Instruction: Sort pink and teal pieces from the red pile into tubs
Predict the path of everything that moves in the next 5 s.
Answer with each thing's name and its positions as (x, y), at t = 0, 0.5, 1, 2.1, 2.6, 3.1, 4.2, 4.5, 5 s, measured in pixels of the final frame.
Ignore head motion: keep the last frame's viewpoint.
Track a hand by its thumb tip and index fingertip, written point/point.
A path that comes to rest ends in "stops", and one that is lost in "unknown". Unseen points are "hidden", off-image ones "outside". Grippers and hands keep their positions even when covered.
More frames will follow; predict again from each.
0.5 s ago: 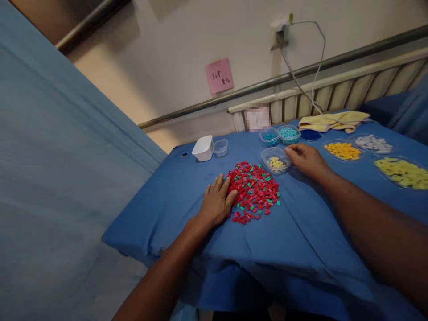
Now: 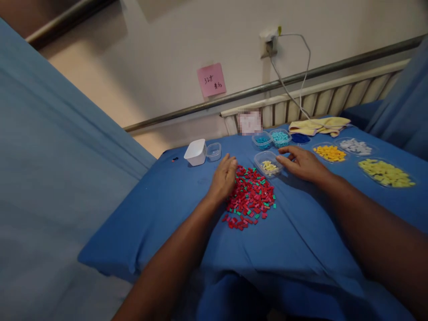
clear tub of pale yellow pieces: (268, 164) (263, 163) (250, 155) (245, 144) stops
empty clear tub: (214, 152) (214, 152) (214, 152) (215, 155) (268, 158) (270, 159) (284, 154) (276, 157) (274, 158)
left hand: (236, 161)/(238, 158) (209, 160)/(218, 164) (206, 160)/(216, 166) (201, 162)/(213, 165) (228, 170)/(231, 171) (245, 188)/(243, 174) (238, 185)/(233, 172) (242, 186)/(238, 173) (234, 178)/(235, 173)
right hand: (278, 158)/(278, 153) (276, 170)/(273, 170) (258, 163)/(258, 161) (221, 160)/(221, 159) (276, 170)/(278, 168) (258, 187)/(253, 183) (290, 164)/(284, 157) (282, 167)/(277, 163) (282, 169)/(279, 167)

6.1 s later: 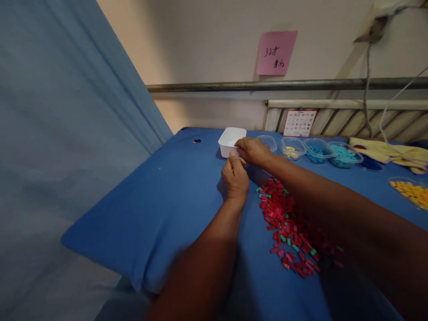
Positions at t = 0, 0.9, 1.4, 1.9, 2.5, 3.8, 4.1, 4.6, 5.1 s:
white rectangular tub: (231, 142) (352, 177) (367, 176) stops
pile of red, pink and teal pieces: (289, 227) (289, 227) (289, 227) (289, 227) (301, 215) (303, 210) stops
left hand: (230, 152)/(243, 165) (258, 185)/(264, 186) (258, 186)/(265, 189) (254, 187)/(259, 188) (313, 222)/(304, 195) (288, 172)/(284, 175) (281, 168)/(276, 177) (284, 171)/(278, 181) (284, 171)/(278, 181)
right hand: (238, 150)/(235, 149) (390, 186)/(382, 192) unknown

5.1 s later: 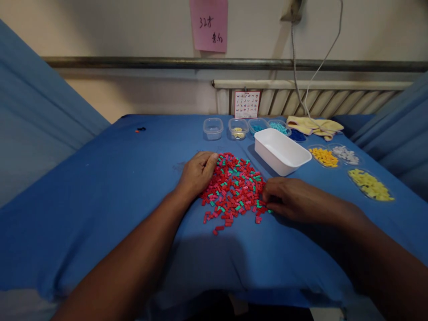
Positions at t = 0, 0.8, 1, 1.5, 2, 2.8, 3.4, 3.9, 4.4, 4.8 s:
right hand: (269, 205)/(268, 208) (265, 202)/(259, 205) (252, 206)/(250, 211) (256, 207)/(253, 213) (252, 202)/(252, 204) (293, 157)/(288, 151) (268, 187)/(264, 190) (270, 190)/(264, 194) (277, 171)/(272, 169) (268, 201)/(261, 203)

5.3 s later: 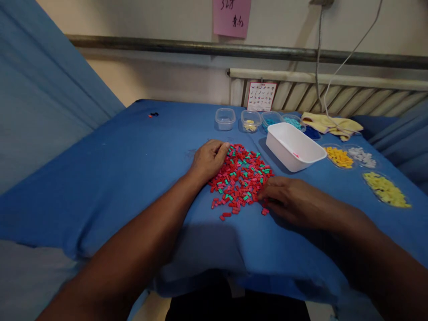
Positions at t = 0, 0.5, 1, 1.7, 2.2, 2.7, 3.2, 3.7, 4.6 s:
right hand: (269, 203)/(262, 206) (274, 203)/(268, 205) (272, 215)/(267, 217) (310, 151)/(304, 139) (262, 189)/(255, 190) (270, 193)/(260, 194) (262, 192)/(257, 197) (262, 192)/(260, 197) (243, 205)/(238, 209)

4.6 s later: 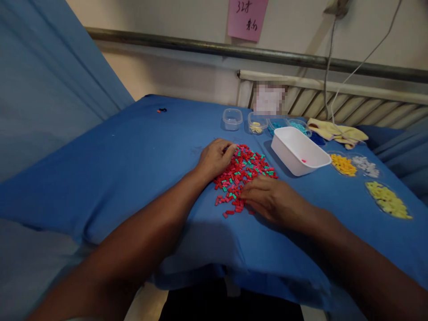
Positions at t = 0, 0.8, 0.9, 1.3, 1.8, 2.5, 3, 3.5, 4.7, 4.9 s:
right hand: (247, 203)/(241, 207) (255, 196)/(250, 202) (256, 195)/(254, 199) (255, 204)/(254, 209) (253, 202)/(251, 207) (303, 155)/(300, 151) (242, 208)/(235, 210) (232, 204)/(230, 208) (226, 207)/(230, 211) (228, 200)/(228, 204)

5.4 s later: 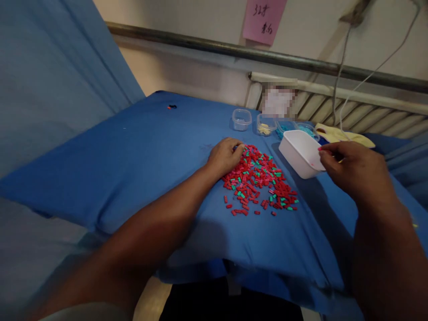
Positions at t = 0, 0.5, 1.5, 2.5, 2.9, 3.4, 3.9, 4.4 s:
right hand: (323, 154)/(321, 151) (284, 177)/(278, 177) (279, 200)/(266, 200) (284, 197)/(273, 200) (281, 199)/(279, 204) (277, 185)/(268, 184) (280, 173)/(275, 171) (302, 158)/(294, 154)

